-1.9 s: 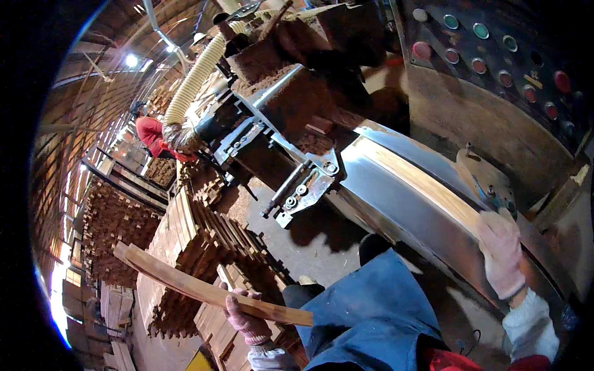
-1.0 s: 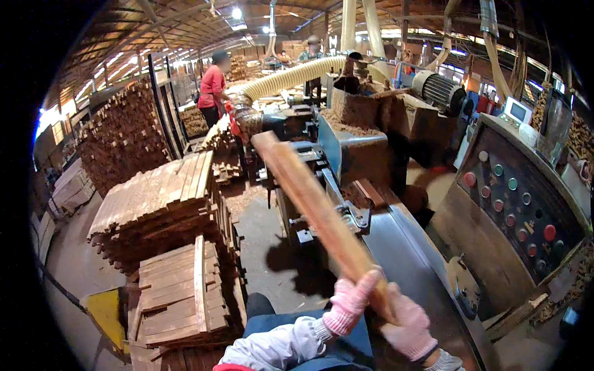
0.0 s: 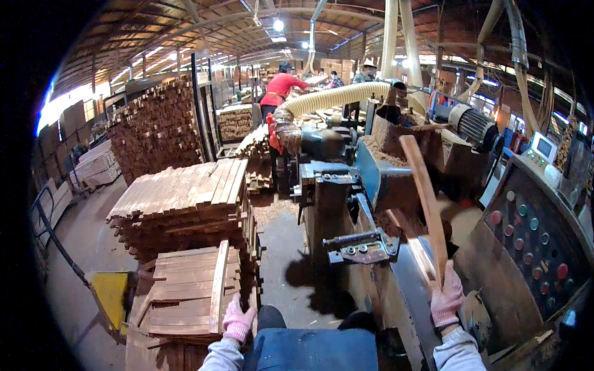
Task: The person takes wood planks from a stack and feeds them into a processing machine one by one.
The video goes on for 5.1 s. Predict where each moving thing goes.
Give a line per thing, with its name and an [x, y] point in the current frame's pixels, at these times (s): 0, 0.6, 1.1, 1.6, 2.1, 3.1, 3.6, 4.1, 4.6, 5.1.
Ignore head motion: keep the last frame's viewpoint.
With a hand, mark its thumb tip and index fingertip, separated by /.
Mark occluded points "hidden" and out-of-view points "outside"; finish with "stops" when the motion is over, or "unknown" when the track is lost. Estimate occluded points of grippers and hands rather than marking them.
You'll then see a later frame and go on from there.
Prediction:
pair of wood planks: [429, 211] [443, 309] [423, 253] hidden hidden hidden hidden hidden hidden hidden
pair of wood planks: [219, 286] [221, 276] [231, 285] [317, 256] [436, 314] [436, 307] [411, 247] hidden hidden hidden
pair of wood planks: hidden hidden [190, 331] [190, 331] [194, 334] [198, 335] [206, 324] [335, 268] [460, 292] [440, 211]
left hand: [255, 310]/[236, 294] [227, 311]/[211, 298] [241, 300]/[236, 295] [370, 308]/[353, 278] [215, 323]/[201, 331] [192, 329]/[198, 334] [211, 323]/[217, 324] [381, 308]/[375, 298] [302, 307]/[298, 302] [198, 323]/[200, 331]
right hand: [434, 286]/[453, 262] [461, 370]/[465, 358] [449, 274]/[452, 263] [371, 332]/[386, 298] outside/[475, 365] outside/[466, 361] [435, 271]/[438, 256] [394, 340]/[401, 308] [464, 363]/[480, 344] [452, 275]/[462, 257]

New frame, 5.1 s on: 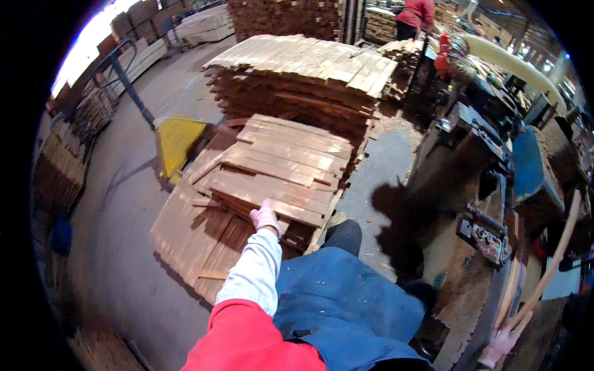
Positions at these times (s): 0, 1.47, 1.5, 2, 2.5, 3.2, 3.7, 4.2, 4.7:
pair of wood planks: [265, 201] [497, 309] [492, 320] [549, 314] [514, 310] [515, 276] hidden hidden hidden
pair of wood planks: hidden [290, 192] [290, 192] [290, 192] [274, 196] [291, 196] [511, 254] [522, 329] [553, 251]
left hand: [266, 201]/[262, 209] [474, 310]/[473, 299] [473, 308]/[472, 295] [351, 226]/[344, 228] [273, 176]/[269, 184] [276, 186]/[276, 191] [473, 287]/[471, 280] [351, 208]/[347, 213] [267, 174]/[264, 181]
right hand: [513, 323]/[528, 315] outside/[472, 366] outside [494, 363]/[509, 362] outside/[488, 367] [500, 324]/[509, 314] [444, 353]/[483, 334] outside [490, 326]/[515, 319]

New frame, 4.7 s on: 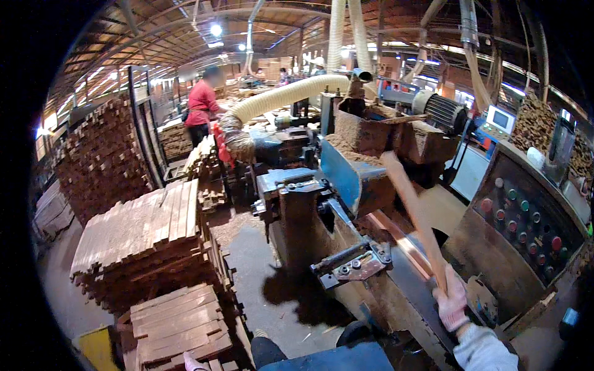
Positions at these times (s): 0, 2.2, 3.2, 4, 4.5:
pair of wood planks: hidden [434, 234] [400, 231] hidden hidden
pair of wood planks: hidden hidden hidden [451, 305] [445, 207]
left hand: [181, 350]/[185, 356] [192, 352]/[188, 351] [188, 347]/[189, 343] [351, 308]/[351, 302] [187, 336]/[192, 339]
right hand: [438, 293]/[450, 267] [438, 279]/[453, 254] [414, 251]/[414, 235] [472, 358]/[484, 333] [455, 270]/[465, 250]

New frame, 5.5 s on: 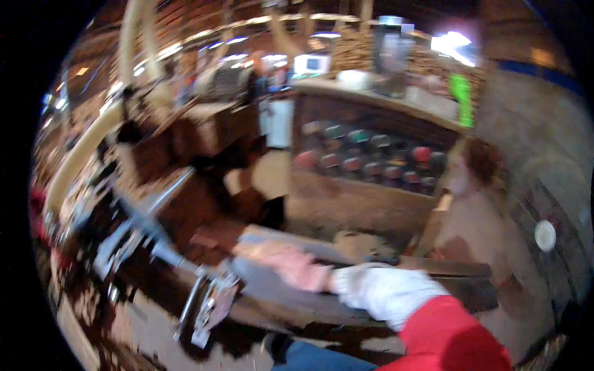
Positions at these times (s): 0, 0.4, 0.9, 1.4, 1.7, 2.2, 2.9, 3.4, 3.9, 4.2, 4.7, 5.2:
pair of wood planks: hidden hidden [345, 280] [226, 225] [273, 263] [229, 250] hidden hidden hidden hidden hidden hidden
pair of wood planks: hidden hidden hidden outside outside outside [306, 274] [269, 194] [293, 244] [268, 245] hidden hidden
pair of wood planks: hidden hidden hidden hidden hidden hidden hidden hidden outside outside outside [332, 269]
left hand: outside [188, 367]/[201, 357] outside outside outside outside [259, 343]/[257, 328] outside outside outside outside/[193, 370] outside
right hand: [285, 266]/[271, 256] [263, 358]/[235, 342] [404, 307]/[399, 284] [292, 254]/[285, 228] [359, 292]/[348, 270] [281, 251]/[270, 237] [388, 307]/[375, 281] [312, 236]/[307, 215] [380, 288]/[373, 271] [328, 265]/[321, 251] [247, 334]/[210, 334] [415, 296]/[409, 275]

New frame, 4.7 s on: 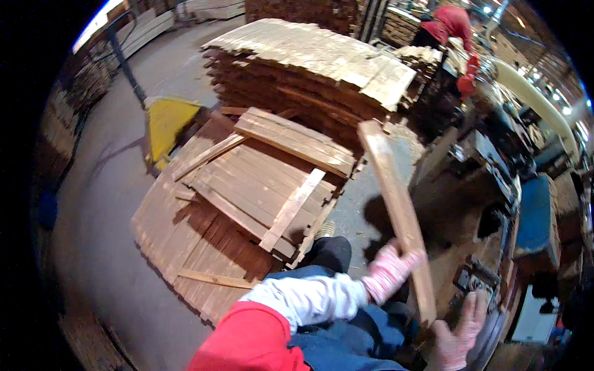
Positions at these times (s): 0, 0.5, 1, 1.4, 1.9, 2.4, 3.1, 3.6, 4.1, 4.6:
pair of wood planks: [401, 218] outside [546, 320] [511, 327] [497, 327] [515, 317] hidden hidden hidden hidden
pair of wood planks: [295, 144] [295, 144] [297, 147] [302, 155] [355, 118] [490, 282] [514, 356] [502, 334] [494, 326] [509, 304]
pair of wood planks: hidden hidden hidden hidden [295, 174] [295, 174] [295, 174] [282, 174] [284, 183] [434, 254]
left hand: [422, 252]/[414, 245] [365, 191]/[358, 174] [322, 145]/[310, 136] [319, 164]/[307, 150] [334, 136]/[338, 116] [495, 229]/[483, 223] [340, 205]/[337, 212] [287, 171]/[276, 165] [278, 172]/[275, 175] [444, 293]/[440, 279]
right hand: [459, 322]/[476, 296] outside [496, 363]/[510, 363] outside outside [427, 364]/[467, 342] outside outside outside [424, 353]/[460, 326]

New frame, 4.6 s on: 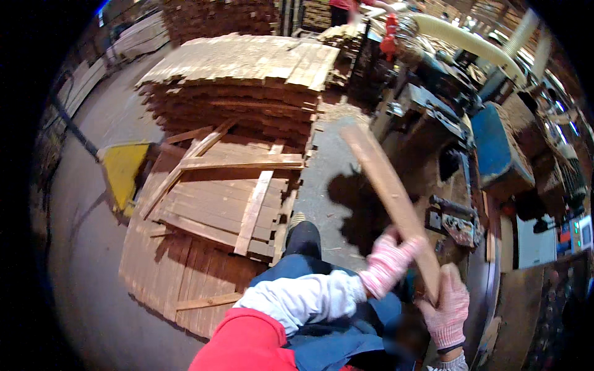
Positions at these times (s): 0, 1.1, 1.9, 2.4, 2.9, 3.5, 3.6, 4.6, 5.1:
pair of wood planks: [397, 206] [518, 239] [490, 245] hidden hidden hidden hidden hidden hidden
pair of wood planks: [241, 162] [263, 164] [314, 110] [514, 297] [513, 332] [514, 275] [508, 287] [509, 257] hidden
pair of wood planks: [257, 199] hidden hidden hidden hidden hidden hidden [398, 194] [465, 349]
left hand: [420, 239]/[413, 228] [232, 168]/[230, 160] [281, 186]/[288, 182] [471, 281]/[474, 264] [395, 214]/[388, 189] [362, 218]/[357, 196] [357, 215]/[351, 194] [380, 302]/[379, 275] [365, 261]/[369, 227]
right hand: [425, 304]/[449, 266] [481, 306]/[502, 296] [472, 283]/[483, 274] [449, 359]/[473, 341] outside/[467, 369] [463, 340]/[480, 329] [460, 350]/[476, 338] [410, 301]/[434, 271] outside

